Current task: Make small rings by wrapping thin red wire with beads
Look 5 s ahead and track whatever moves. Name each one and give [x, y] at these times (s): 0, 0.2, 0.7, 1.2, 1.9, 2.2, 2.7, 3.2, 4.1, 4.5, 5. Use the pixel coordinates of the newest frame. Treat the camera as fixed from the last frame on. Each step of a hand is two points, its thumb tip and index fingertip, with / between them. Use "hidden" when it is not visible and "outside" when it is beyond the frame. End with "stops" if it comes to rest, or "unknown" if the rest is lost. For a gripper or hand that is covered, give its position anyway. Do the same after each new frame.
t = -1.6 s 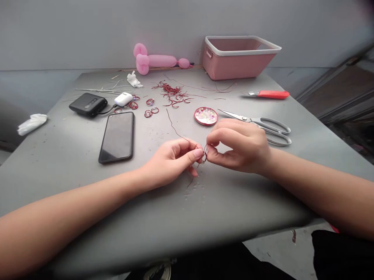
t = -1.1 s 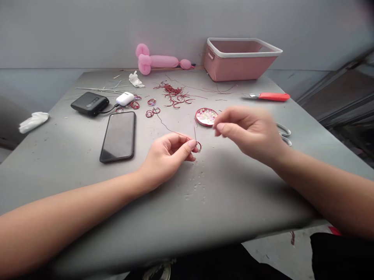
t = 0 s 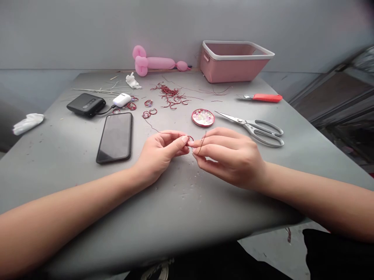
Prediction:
red wire ring with loose wire ends: [189, 141] [192, 139] [193, 147] [195, 153] [195, 151] [193, 148] [196, 152] [197, 153] [196, 143] [197, 147] [193, 143]
left hand: [191, 137]/[189, 140] [192, 137]/[189, 138] [195, 147]/[191, 148] [197, 152]/[192, 152] [191, 153]/[193, 151] [189, 145]/[189, 145] [197, 149]/[193, 153] [196, 151]/[194, 154] [199, 144]/[193, 145] [197, 148]/[194, 148] [196, 142]/[190, 143]
right hand: [199, 154]/[199, 163] [208, 142]/[205, 156] [192, 154]/[196, 150] [200, 157]/[203, 158] [199, 154]/[194, 156] [195, 145]/[191, 150] [201, 144]/[202, 149] [202, 130]/[207, 140] [209, 155]/[205, 171] [215, 143]/[221, 151] [208, 150]/[212, 157]

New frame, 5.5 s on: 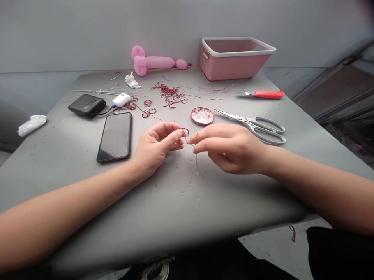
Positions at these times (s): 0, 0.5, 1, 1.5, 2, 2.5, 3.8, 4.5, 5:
red wire ring with loose wire ends: [185, 133] [192, 142] [195, 146] [189, 141] [192, 147] [194, 150] [193, 145] [189, 147] [187, 140]
left hand: [186, 133]/[183, 133] [193, 144]/[190, 143] [194, 148]/[192, 146] [192, 140]/[187, 143] [192, 144]/[189, 145] [196, 146]/[191, 149] [194, 141]/[190, 145] [195, 145]/[192, 150] [192, 135]/[186, 142]
right hand: [209, 148]/[197, 159] [192, 148]/[194, 145] [199, 149]/[200, 149] [194, 139]/[192, 143] [191, 150]/[191, 146] [197, 147]/[197, 151] [210, 115]/[214, 130] [195, 149]/[192, 157] [193, 154]/[189, 162]

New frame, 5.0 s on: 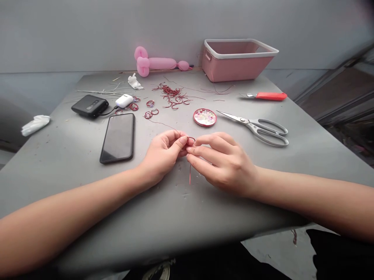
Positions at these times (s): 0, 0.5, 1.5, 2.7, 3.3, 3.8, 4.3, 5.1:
red wire ring with loose wire ends: [191, 142] [197, 147] [199, 151] [202, 159] [198, 155] [202, 158] [194, 145] [195, 139]
left hand: [196, 137]/[190, 143] [192, 146]/[194, 149] [194, 149]/[195, 154] [207, 152]/[201, 159] [202, 148]/[195, 155] [206, 160]/[201, 160] [200, 147]/[192, 150] [193, 144]/[191, 142]
right hand: [197, 155]/[193, 163] [193, 157]/[198, 149] [203, 147]/[209, 157] [207, 140]/[210, 149] [223, 109]/[217, 109] [199, 142]/[202, 145] [209, 145]/[205, 154] [268, 115]/[207, 148]

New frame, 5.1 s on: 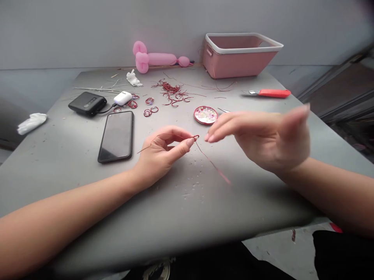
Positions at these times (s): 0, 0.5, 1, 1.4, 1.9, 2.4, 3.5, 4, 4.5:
red wire ring with loose wire ends: [195, 138] [197, 145] [199, 148] [197, 145] [200, 151] [203, 158] [195, 146] [199, 143] [199, 146]
left hand: [194, 143]/[191, 141] [194, 148]/[194, 146] [199, 150]/[196, 151] [199, 146]/[194, 146] [205, 147]/[194, 151] [205, 155]/[199, 158] [196, 145]/[191, 148] [197, 147]/[196, 145] [197, 151]/[196, 148]
right hand: [277, 113]/[208, 148] [199, 151]/[200, 151] [204, 153]/[211, 156] [197, 149]/[205, 151] [198, 156]/[202, 155] [217, 125]/[217, 134] [206, 155]/[217, 167] [202, 150]/[198, 145] [200, 152]/[201, 151]

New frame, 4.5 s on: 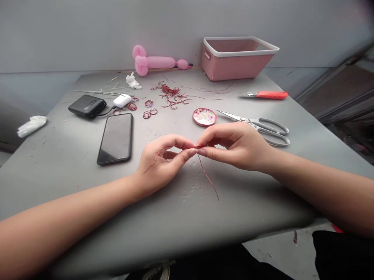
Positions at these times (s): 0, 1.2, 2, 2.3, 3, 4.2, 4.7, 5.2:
red wire ring with loose wire ends: [198, 148] [200, 157] [201, 153] [200, 153] [202, 161] [187, 141] [186, 135] [184, 133]
gray-handled metal scissors: [254, 123] [254, 123] [254, 123] [254, 123] [254, 123] [254, 123] [242, 117] [232, 112]
left hand: [195, 153]/[194, 149] [204, 153]/[195, 159] [201, 151]/[195, 156] [198, 150]/[196, 156] [200, 154]/[200, 160] [188, 136]/[186, 140] [189, 137]/[185, 127] [186, 133]/[182, 128]
right hand: [199, 154]/[200, 153] [200, 155]/[204, 158] [216, 126]/[213, 133] [204, 141]/[207, 149] [198, 150]/[204, 149] [202, 151]/[192, 154] unknown

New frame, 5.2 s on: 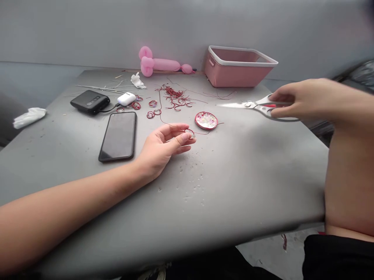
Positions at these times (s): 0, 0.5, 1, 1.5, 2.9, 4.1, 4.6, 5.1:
red wire ring with loose wire ends: [190, 135] [185, 124] [178, 136] [183, 140] [180, 139] [180, 143] [179, 142] [180, 150]
gray-handled metal scissors: [241, 119] [229, 113] [222, 131] [216, 137] [217, 148] [215, 143] [231, 122] [244, 126]
left hand: [193, 134]/[188, 129] [184, 123]/[179, 119] [177, 131]/[169, 131] [183, 139]/[178, 137] [182, 138]/[182, 142] [182, 139]/[181, 143] [184, 139]/[182, 140] [184, 148]/[190, 142]

